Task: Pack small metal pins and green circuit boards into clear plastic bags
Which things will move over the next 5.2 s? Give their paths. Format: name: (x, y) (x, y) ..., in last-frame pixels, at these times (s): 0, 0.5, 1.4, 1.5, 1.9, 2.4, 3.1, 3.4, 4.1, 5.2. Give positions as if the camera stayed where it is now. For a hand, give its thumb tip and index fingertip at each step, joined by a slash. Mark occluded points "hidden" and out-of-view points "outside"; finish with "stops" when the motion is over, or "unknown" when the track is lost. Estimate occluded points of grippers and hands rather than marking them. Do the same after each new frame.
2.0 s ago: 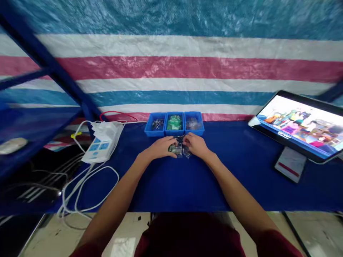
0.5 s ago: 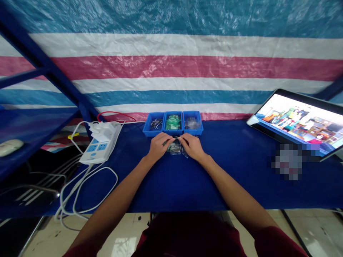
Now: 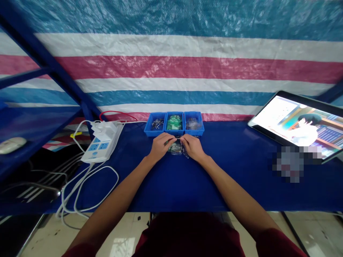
small metal pin: (178, 138) (178, 138) (178, 138) (177, 139) (179, 137) (163, 131) hidden hidden hidden hidden
left hand: (176, 140)/(176, 140) (176, 140)/(176, 140) (177, 139)/(175, 140) (176, 139)/(174, 139) (175, 138)/(175, 137) (162, 131)/(160, 138) (175, 159)/(175, 145) (173, 152)/(175, 147) (175, 140)/(176, 140) (174, 137)/(175, 138)
right hand: (181, 138)/(180, 144) (181, 138)/(179, 144) (182, 137)/(179, 139) (180, 140)/(177, 139) (182, 137)/(180, 139) (180, 139)/(182, 147) (181, 138)/(183, 145) (180, 138)/(183, 145) (180, 140)/(178, 140) (181, 137)/(180, 133)

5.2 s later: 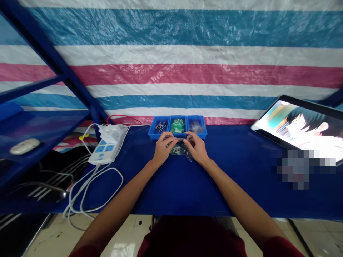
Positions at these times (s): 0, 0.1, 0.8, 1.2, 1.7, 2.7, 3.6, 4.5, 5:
pile of green circuit boards: (176, 150) (176, 150) (176, 150) (176, 150) (176, 150) (176, 150) (175, 149) (174, 145) (175, 143)
left hand: (177, 140)/(178, 141) (177, 140)/(178, 141) (178, 141)/(176, 140) (178, 140)/(175, 140) (177, 139)/(175, 138) (176, 157)/(178, 147) (175, 149)/(176, 150) (178, 141)/(176, 132) (180, 142)/(179, 140)
right hand: (184, 140)/(183, 136) (185, 140)/(183, 140) (185, 142)/(181, 137) (183, 144)/(180, 142) (185, 142)/(180, 138) (190, 139)/(188, 140) (186, 140)/(185, 143) (184, 141)/(185, 146) (186, 139)/(185, 142)

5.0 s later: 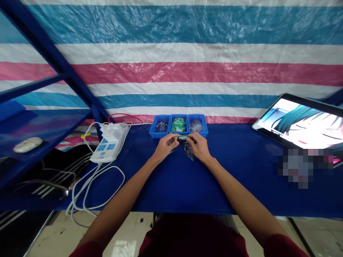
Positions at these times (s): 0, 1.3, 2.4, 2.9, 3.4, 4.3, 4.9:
pile of green circuit boards: (177, 141) (179, 143) (172, 147) (176, 146) stops
left hand: (181, 141)/(180, 139) (179, 140)/(176, 144) (172, 159)/(172, 142) (175, 154)/(177, 143) (182, 159)/(178, 141) (185, 158)/(179, 141) (179, 153)/(178, 141)
right hand: (187, 138)/(186, 141) (187, 138)/(184, 139) (185, 157)/(185, 142) (180, 156)/(181, 143) (182, 153)/(188, 141) (194, 150)/(187, 145) (195, 146)/(193, 145)

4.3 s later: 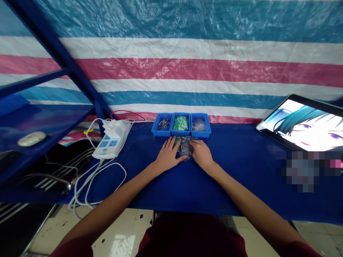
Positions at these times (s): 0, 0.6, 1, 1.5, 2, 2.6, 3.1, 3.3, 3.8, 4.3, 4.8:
left hand: (187, 157)/(181, 139) (181, 151)/(180, 139) (182, 134)/(185, 134) (176, 134)/(178, 134) (184, 136)/(184, 137) (179, 137)/(177, 142) (181, 140)/(180, 142) (179, 138)/(177, 143) (179, 139)/(174, 147) (183, 138)/(183, 138) (183, 139)/(182, 139)
right hand: (196, 149)/(189, 144) (197, 146)/(195, 144) (198, 145)/(198, 143) (198, 144)/(198, 145) (190, 142)/(189, 143) (183, 134)/(184, 137) (187, 137)/(186, 141) (185, 139)/(183, 142) (184, 140)/(182, 143) (186, 138)/(186, 146) (189, 136)/(189, 145)

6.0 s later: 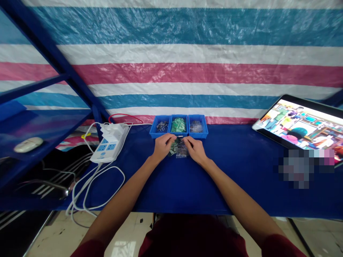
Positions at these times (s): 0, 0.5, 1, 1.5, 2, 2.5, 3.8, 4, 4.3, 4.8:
left hand: (175, 136)/(176, 140) (172, 133)/(172, 135) (179, 145)/(178, 144) (178, 143)/(177, 144) (177, 137)/(178, 138) (178, 136)/(179, 136) (179, 139)/(181, 139) (178, 138)/(180, 137) (183, 143)/(182, 141) (176, 140)/(183, 138)
right hand: (184, 140)/(181, 142) (184, 142)/(182, 142) (185, 144)/(184, 143) (185, 144)/(184, 143) (184, 141)/(183, 142) (181, 143)/(179, 145) (183, 140)/(185, 149) (184, 139)/(185, 148) (185, 138)/(186, 146) (185, 139)/(184, 144)

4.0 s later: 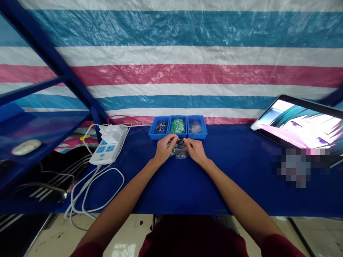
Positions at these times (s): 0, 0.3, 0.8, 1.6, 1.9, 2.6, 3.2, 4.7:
small metal pin: (181, 139) (182, 140) (182, 139) (180, 140) (181, 140) (178, 139) (180, 139) (165, 130)
left hand: (177, 139)/(179, 138) (182, 144)/(181, 142) (175, 141)/(183, 139) (178, 139)/(177, 141) (179, 140)/(178, 142) (175, 137)/(177, 137) (177, 139)/(180, 133) (165, 130)/(163, 132)
right hand: (184, 140)/(185, 149) (185, 139)/(185, 147) (184, 140)/(183, 145) (184, 140)/(182, 144) (184, 140)/(182, 144) (183, 141)/(183, 147) (185, 140)/(183, 141) (183, 141)/(185, 150)

